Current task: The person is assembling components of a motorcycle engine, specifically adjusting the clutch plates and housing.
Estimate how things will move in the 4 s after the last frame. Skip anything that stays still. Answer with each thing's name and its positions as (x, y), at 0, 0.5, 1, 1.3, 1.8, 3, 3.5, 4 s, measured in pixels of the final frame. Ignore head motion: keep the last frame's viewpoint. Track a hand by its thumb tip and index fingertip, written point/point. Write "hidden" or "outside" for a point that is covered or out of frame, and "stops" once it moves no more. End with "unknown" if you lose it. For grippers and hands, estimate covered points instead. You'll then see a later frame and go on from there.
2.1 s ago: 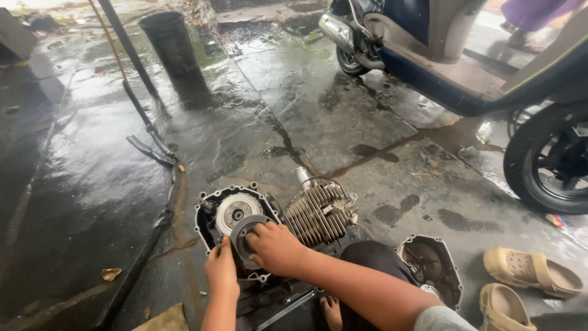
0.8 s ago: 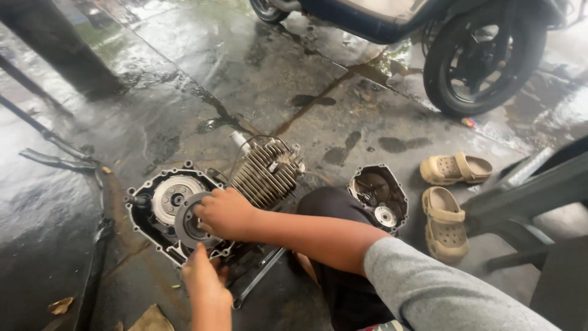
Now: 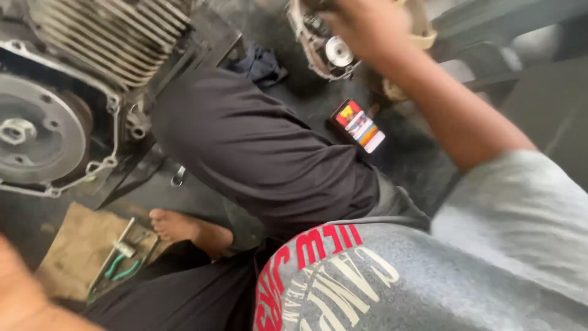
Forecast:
round grey metal clutch drum: (18, 131) (18, 131) (18, 131) (18, 131) outside outside outside outside
right hand: (328, 22)/(331, 8) (379, 104)/(385, 103) (349, 67)/(355, 63) (33, 29)/(19, 12) outside outside outside (6, 155)/outside

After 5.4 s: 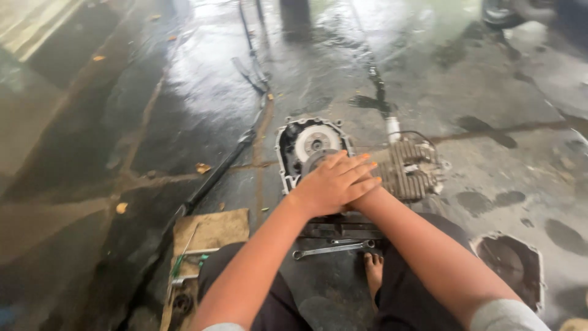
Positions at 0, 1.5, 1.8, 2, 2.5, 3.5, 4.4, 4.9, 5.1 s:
round grey metal clutch drum: (324, 173) (351, 178) (339, 170) (335, 167) (325, 165) (331, 165) (330, 162) stops
right hand: (314, 176)/(320, 162) (383, 180)/(376, 182) (357, 166)/(361, 170) (333, 156)/(344, 156) (345, 173)/(348, 169) (316, 154)/(320, 134) (301, 214)/(300, 196) (290, 202)/(291, 182) (280, 191)/(282, 170)

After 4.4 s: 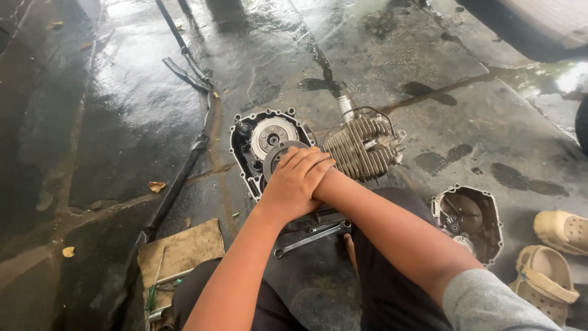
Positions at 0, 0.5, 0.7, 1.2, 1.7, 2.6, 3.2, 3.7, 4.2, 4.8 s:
round grey metal clutch drum: (288, 165) (288, 166) (285, 164) (283, 163) (292, 165) (304, 166) (309, 167) (310, 167) (300, 166) (292, 165)
left hand: (319, 194)/(332, 162) (319, 194)/(334, 164) (315, 194)/(332, 163) (316, 202)/(333, 171) (299, 173)/(278, 132) (302, 178)/(280, 146) (298, 173)/(273, 144) (284, 159)/(271, 149) (272, 166)/(260, 162) (257, 169)/(247, 167)
right hand: (271, 225)/(267, 206) (257, 216)/(254, 195) (244, 207)/(241, 186) (287, 183)/(288, 161) (284, 174)/(285, 173) (287, 171)/(288, 151) (285, 176)/(286, 159) (305, 176)/(304, 164) (300, 181)/(296, 169) (291, 175)/(292, 174)

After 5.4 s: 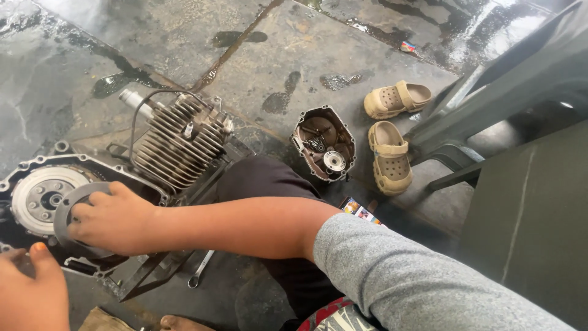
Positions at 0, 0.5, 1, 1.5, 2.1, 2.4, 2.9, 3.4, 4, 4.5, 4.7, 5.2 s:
round grey metal clutch drum: (91, 218) (91, 216) (93, 216) (93, 221) (88, 219) (88, 217) (94, 225) (102, 218) (94, 226) (100, 219) (103, 220) (97, 223)
left hand: (41, 263)/(27, 266) (42, 260)/(29, 266) (51, 244)/(35, 258) (57, 248)/(41, 256) (61, 244)/(47, 256) (66, 247)/(55, 259) (64, 244)/(47, 257) (55, 238)/(39, 247) (58, 244)/(43, 247) (60, 238)/(50, 245) (59, 250)/(55, 253) (50, 255)/(49, 256)
right hand: (98, 234)/(79, 234) (93, 225)/(75, 215) (95, 222)/(88, 218) (95, 238)/(86, 232) (106, 227)/(89, 213) (106, 230)/(87, 216) (90, 231)/(86, 225) (111, 230)/(97, 219) (101, 243)/(86, 234) (91, 244)/(88, 236) (92, 250)/(81, 242) (83, 252)/(72, 244)

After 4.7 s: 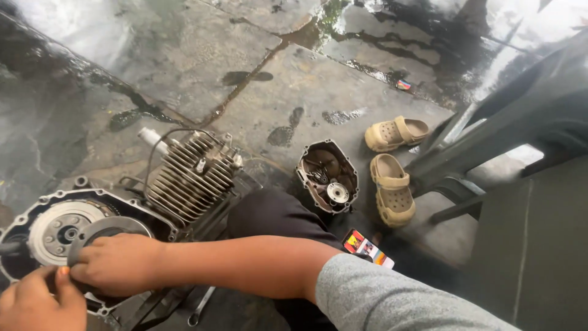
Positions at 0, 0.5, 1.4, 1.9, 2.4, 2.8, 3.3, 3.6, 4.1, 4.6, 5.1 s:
round grey metal clutch drum: (110, 254) (104, 256) (100, 256) (100, 261) (98, 263) (95, 261) (84, 259) (104, 256) (101, 258) (101, 259) (107, 252)
left hand: (63, 284)/(58, 286) (53, 290)/(53, 290) (51, 292)/(45, 292) (57, 292)/(44, 292) (68, 292)/(46, 294) (73, 287)/(37, 289) (85, 272)/(47, 271) (80, 285)/(55, 269) (71, 283)/(62, 292) (132, 295)/(135, 292) (82, 297)/(92, 284)
right hand: (98, 285)/(87, 277) (88, 287)/(78, 278) (83, 283)/(70, 275) (82, 284)/(84, 277) (75, 279)/(82, 268) (79, 288)/(73, 283) (78, 276)/(70, 273) (103, 295)/(97, 290) (105, 274)/(94, 269) (102, 276)/(88, 261) (108, 285)/(93, 277)

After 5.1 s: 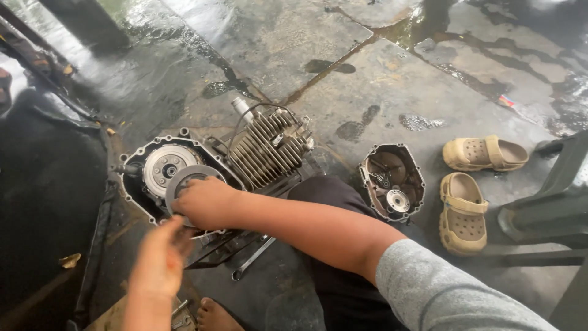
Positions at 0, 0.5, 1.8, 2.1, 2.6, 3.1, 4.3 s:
round grey metal clutch drum: (196, 195) (198, 201) (199, 199) (194, 200) (195, 196) (204, 201) (199, 210)
left hand: (174, 224)/(181, 217) (177, 214)/(213, 223) (182, 202)/(177, 205) (182, 204)/(166, 204) (162, 204)/(165, 202) (154, 200)/(150, 200) (188, 233)/(184, 239)
right hand: (193, 221)/(183, 211) (198, 210)/(193, 200) (202, 211)/(194, 201) (209, 211)/(195, 206) (197, 206)/(198, 198) (198, 210)/(207, 196) (194, 218)/(200, 203)

